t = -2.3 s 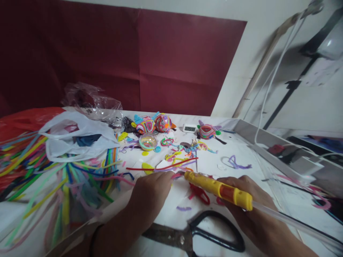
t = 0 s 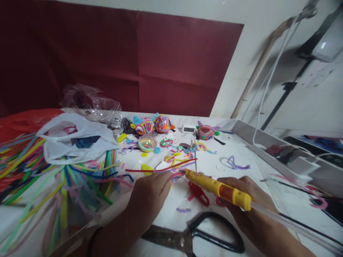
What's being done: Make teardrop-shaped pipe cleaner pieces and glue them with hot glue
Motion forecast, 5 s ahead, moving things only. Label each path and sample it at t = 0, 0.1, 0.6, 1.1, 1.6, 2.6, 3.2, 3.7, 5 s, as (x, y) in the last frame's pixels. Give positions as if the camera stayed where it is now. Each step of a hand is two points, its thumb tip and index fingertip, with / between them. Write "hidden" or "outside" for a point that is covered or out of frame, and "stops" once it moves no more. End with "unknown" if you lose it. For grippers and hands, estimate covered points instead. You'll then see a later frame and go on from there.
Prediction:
yellow hot glue gun: (220, 189) (220, 188) (224, 165) (216, 172) (232, 185) stops
pink and purple pipe cleaner teardrop: (176, 176) (177, 175) (172, 173) (173, 174) (176, 176) (179, 188) (178, 195) (179, 193) (178, 192)
left hand: (168, 180)/(173, 176) (169, 180)/(174, 177) (169, 177)/(172, 174) (170, 177)/(171, 173) (173, 180)/(171, 175) (174, 175)/(175, 179) (174, 179)/(176, 185) stops
right hand: (221, 193)/(217, 187) (222, 194)/(217, 187) (220, 178)/(233, 185) (221, 178)/(226, 177) (183, 165)/(183, 176) (178, 179)/(183, 182) (178, 185)/(182, 187) (177, 181)/(184, 183) (180, 181)/(184, 184)

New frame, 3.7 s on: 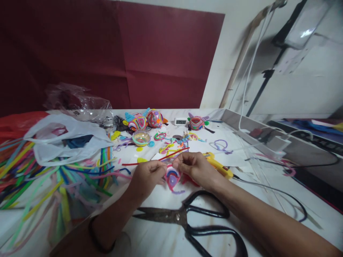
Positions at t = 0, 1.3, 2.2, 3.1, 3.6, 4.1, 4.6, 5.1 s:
pink and purple pipe cleaner teardrop: (172, 178) (171, 177) (170, 181) (169, 181) (171, 172) (171, 170) (169, 166) (169, 174)
right hand: (169, 166)/(176, 169) (172, 167)/(176, 170) (171, 172)/(173, 175) (170, 173)/(175, 176) (173, 167)/(177, 169) (175, 165)/(178, 167) (181, 157)/(182, 161) (206, 220)/(199, 216)

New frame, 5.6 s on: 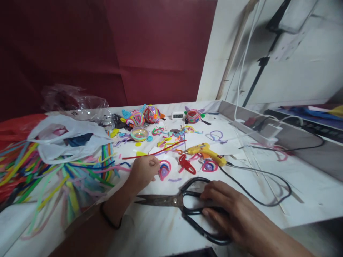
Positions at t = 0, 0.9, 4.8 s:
clear plastic ball with colored rim: (139, 133) (139, 133) (151, 124)
left hand: (156, 165)/(159, 166) (172, 190)/(171, 168) (149, 119)/(146, 116)
right hand: (209, 206)/(201, 207) (209, 209)/(203, 207) (149, 215)/(155, 214)

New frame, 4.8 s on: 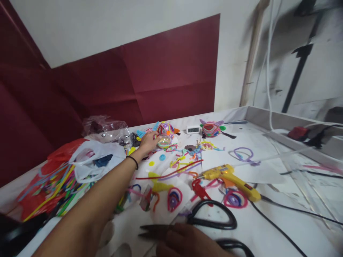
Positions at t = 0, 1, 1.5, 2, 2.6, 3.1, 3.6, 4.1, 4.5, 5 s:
left hand: (161, 138)/(159, 134) (151, 162)/(151, 158) (146, 158)/(145, 154) (145, 161)/(145, 157) (138, 170)/(138, 165) (136, 181)/(133, 185) (160, 190)/(162, 191) (177, 191)/(174, 185) (176, 189)/(173, 184) (169, 189)/(175, 182)
right hand: outside outside outside outside outside outside (205, 241)/(199, 247) (206, 245)/(201, 252) (205, 235)/(198, 242) (178, 192)/(177, 185)

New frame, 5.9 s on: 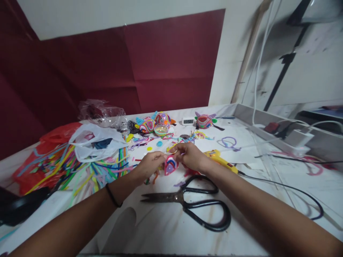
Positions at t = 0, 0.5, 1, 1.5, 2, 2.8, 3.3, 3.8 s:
pink and purple pipe cleaner teardrop: (170, 166) (174, 162) (169, 157) (170, 156) (171, 155) (169, 156) (162, 151) (162, 151)
left hand: (169, 157)/(168, 163) (176, 158)/(173, 162) (169, 154)/(168, 158) (170, 157)/(172, 162) (172, 165)/(175, 167) (174, 165)/(172, 168) (169, 161)/(164, 162) (168, 161)/(164, 161)
right hand: (170, 155)/(171, 155) (174, 151)/(175, 152) (171, 163)/(173, 167) (171, 163)/(175, 168) (170, 165)/(177, 167) (168, 164)/(176, 168) (206, 200)/(201, 201) (211, 204)/(197, 199)

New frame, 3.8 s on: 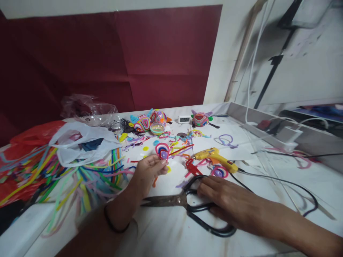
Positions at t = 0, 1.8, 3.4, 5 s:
yellow hot glue gun: (215, 156) (214, 137) (201, 160) (201, 162)
right hand: (216, 206)/(201, 201) (217, 149)/(218, 150) (199, 171)/(197, 168) (202, 174)/(208, 179)

